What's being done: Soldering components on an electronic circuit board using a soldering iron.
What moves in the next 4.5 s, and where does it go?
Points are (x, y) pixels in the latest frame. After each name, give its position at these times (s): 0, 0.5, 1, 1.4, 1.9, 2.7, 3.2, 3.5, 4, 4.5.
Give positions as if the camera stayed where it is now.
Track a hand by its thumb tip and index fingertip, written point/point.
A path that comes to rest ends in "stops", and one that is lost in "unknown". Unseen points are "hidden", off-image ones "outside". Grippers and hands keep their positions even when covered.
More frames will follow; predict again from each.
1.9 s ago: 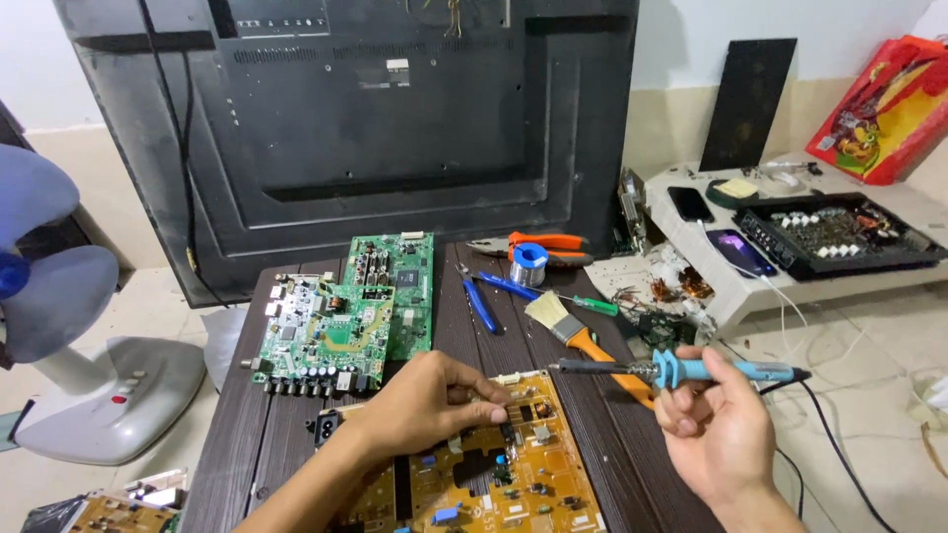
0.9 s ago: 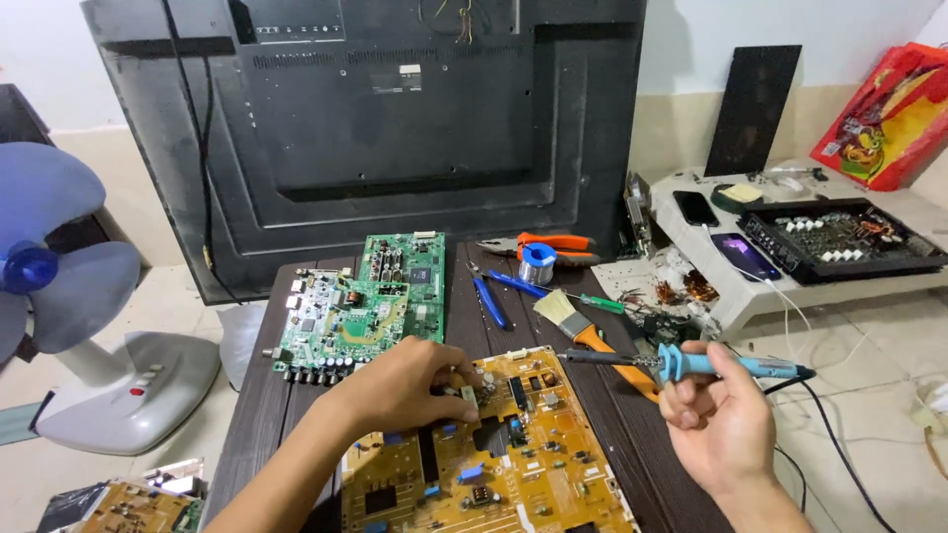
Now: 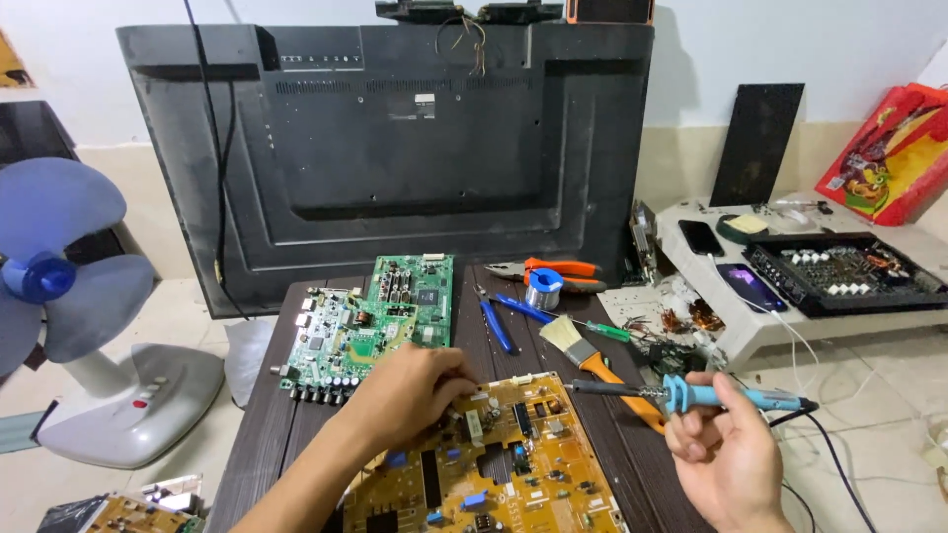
light blue soldering iron: (687, 394) (691, 393) (737, 421) (737, 443) (796, 459) (786, 454) (751, 450) (741, 451) (744, 457) (746, 462)
small green cylindrical component: hidden hidden hidden hidden hidden (574, 388) (535, 411) (532, 407) (530, 400) (528, 401)
left hand: (474, 381)/(475, 386) (468, 384)/(478, 390) (485, 390)/(494, 391) (528, 340)/(539, 341) (626, 355)/(615, 350) (574, 387)/(580, 376) (535, 416)/(541, 409) (532, 410)/(533, 405) (524, 400)/(533, 388) (524, 399)/(532, 393)
right hand: (721, 379)/(692, 383) (723, 381)/(696, 382) (771, 425)/(740, 413) (761, 456)/(741, 432) (826, 475)/(811, 452) (824, 485)/(800, 455) (791, 467)/(768, 445) (785, 466)/(755, 448) (794, 468)/(758, 453) (798, 472)/(763, 452)

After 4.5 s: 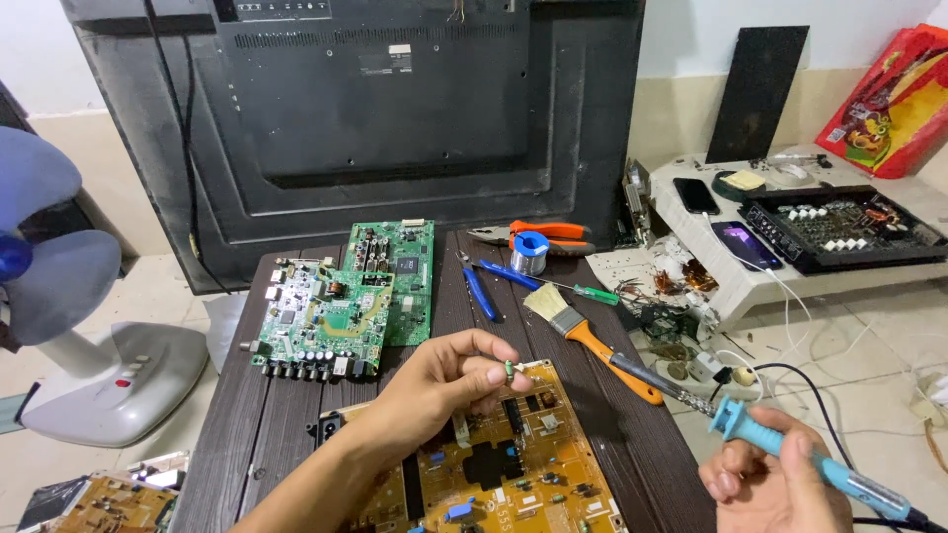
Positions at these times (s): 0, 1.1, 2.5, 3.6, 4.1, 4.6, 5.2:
light blue soldering iron: (742, 426) (724, 439) (735, 442) (735, 441) (645, 398) (589, 403) (592, 409)
small green cylindrical component: (510, 372) hidden hidden hidden (450, 355) stops
short piece of solder wire: hidden hidden hidden hidden (469, 315) (464, 333) (436, 473)
left hand: (505, 370)/(514, 363) (466, 358)/(458, 357) (471, 368)/(469, 350) (468, 341)/(463, 345) (451, 336)/(466, 313) (450, 339)/(454, 338) (413, 455)/(406, 457)
right hand: (797, 437)/(760, 416) (778, 436)/(735, 430) (791, 438)/(747, 429) (795, 440)/(750, 428) (680, 364)/(645, 388) (611, 374)/(588, 396) (617, 376)/(594, 398)

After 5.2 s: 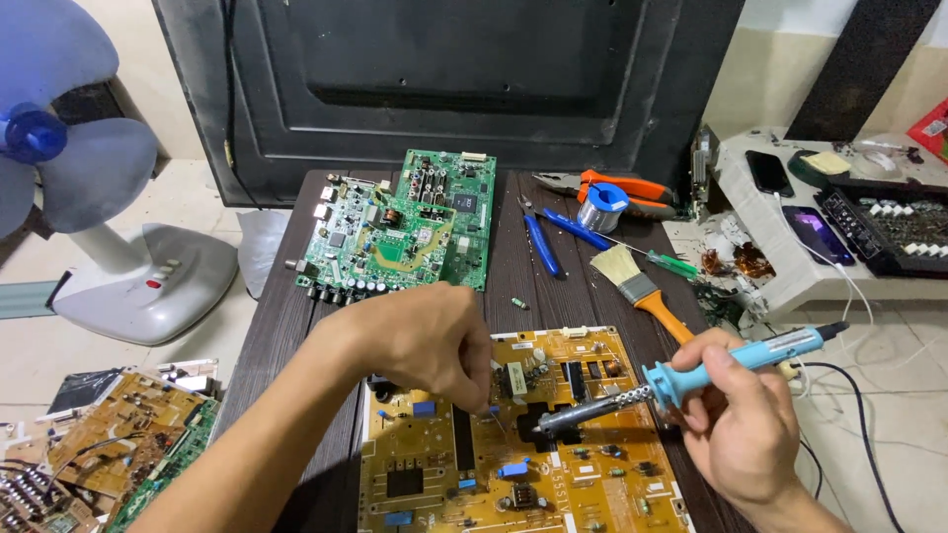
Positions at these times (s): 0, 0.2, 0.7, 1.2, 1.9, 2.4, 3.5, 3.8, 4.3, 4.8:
left hand: (477, 401)/(470, 402) (482, 405)/(477, 407) (481, 399)/(476, 401) (483, 399)/(480, 400) (488, 403)/(483, 400) (469, 394)/(474, 384) (468, 402)/(465, 408) (461, 394)/(460, 410) (463, 394)/(452, 409) (464, 392)/(453, 407)

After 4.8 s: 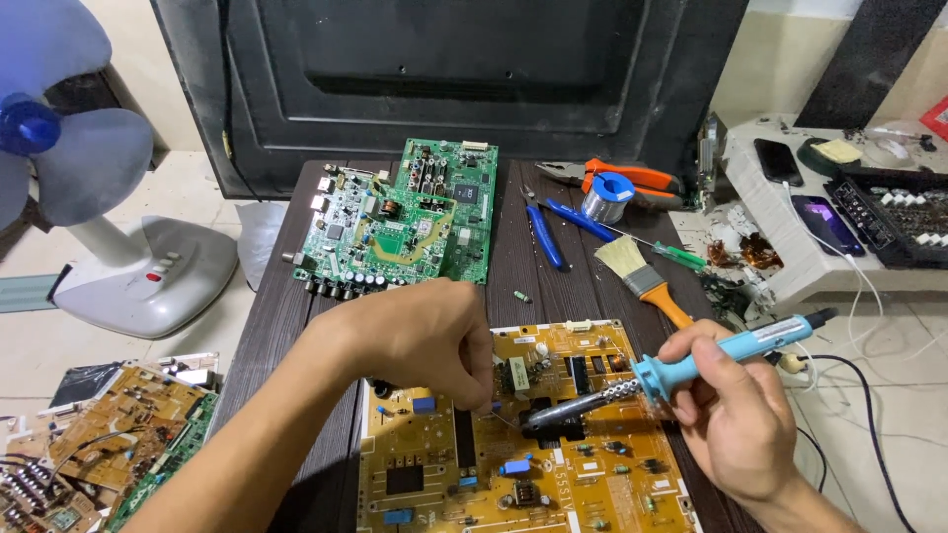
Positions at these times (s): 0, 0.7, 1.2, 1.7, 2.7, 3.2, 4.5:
light blue soldering iron: (668, 375) (670, 375) (671, 374) (736, 353) (799, 432) (790, 429) (797, 425)
short piece of solder wire: (504, 419) (503, 418) (501, 418) (517, 383) hidden hidden (610, 306)
left hand: (463, 388)/(452, 404) (469, 398)/(453, 409) (459, 391)/(454, 408) (500, 375)/(488, 382) (536, 286)/(521, 287) (585, 281)/(571, 279) (445, 272)/(450, 287)
right hand: (705, 345)/(666, 365) (707, 346)/(670, 364) (708, 344)/(671, 365) (790, 328)/(746, 340) (847, 449)/(813, 428) (840, 436)/(794, 415) (868, 440)/(815, 408)

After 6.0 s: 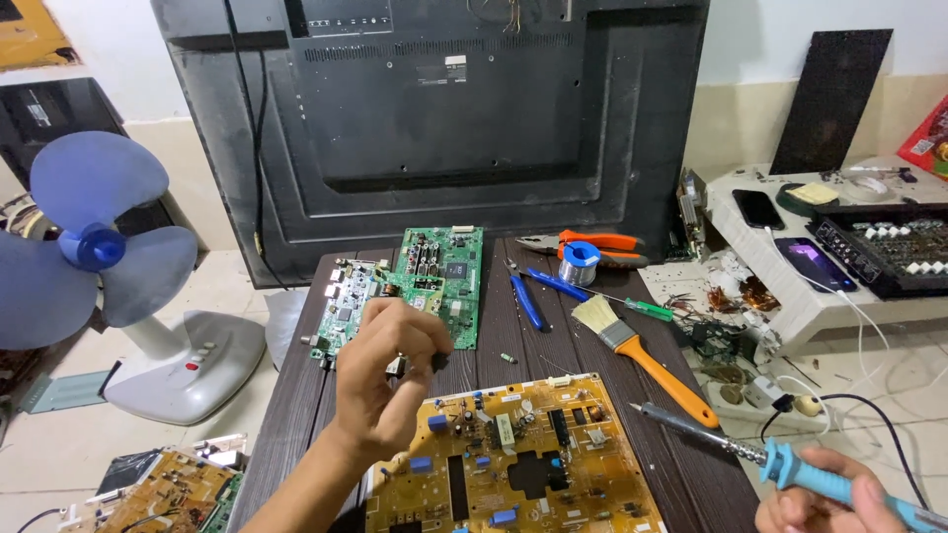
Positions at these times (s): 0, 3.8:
light blue soldering iron: (794, 471) (755, 450)
left hand: (418, 379)/(414, 381) (431, 364)/(374, 262)
right hand: (861, 484)/(811, 453) (820, 440)/(759, 437)

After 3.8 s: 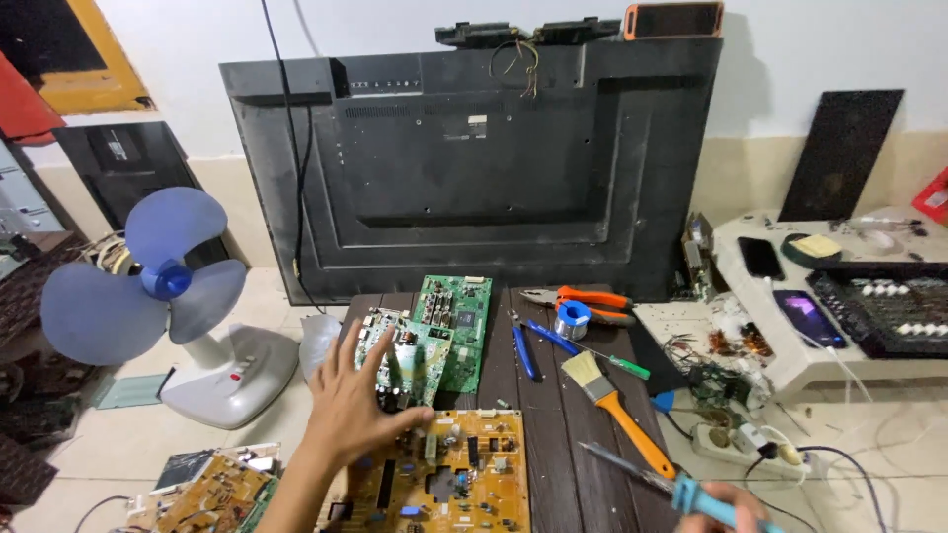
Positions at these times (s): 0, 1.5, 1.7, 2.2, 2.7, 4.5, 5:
light blue soldering iron: (698, 500) (657, 397) (731, 393) (761, 479) (735, 503) (770, 512) (767, 512)
green circuit board with yellow stripe and ports: (397, 358) (377, 324) (422, 327) (584, 484) (567, 481) hidden hidden
left hand: (434, 414)/(395, 326) (372, 347)/(368, 309) (396, 339)/(388, 298) (555, 454)/(555, 420) (531, 488)/(532, 417) unknown
right hand: (748, 499)/(704, 489) (691, 387)/(657, 387) (779, 393)/(743, 398) (824, 473)/(776, 470) (791, 498)/(745, 492) (825, 529)/(780, 516) (825, 530)/(780, 512)

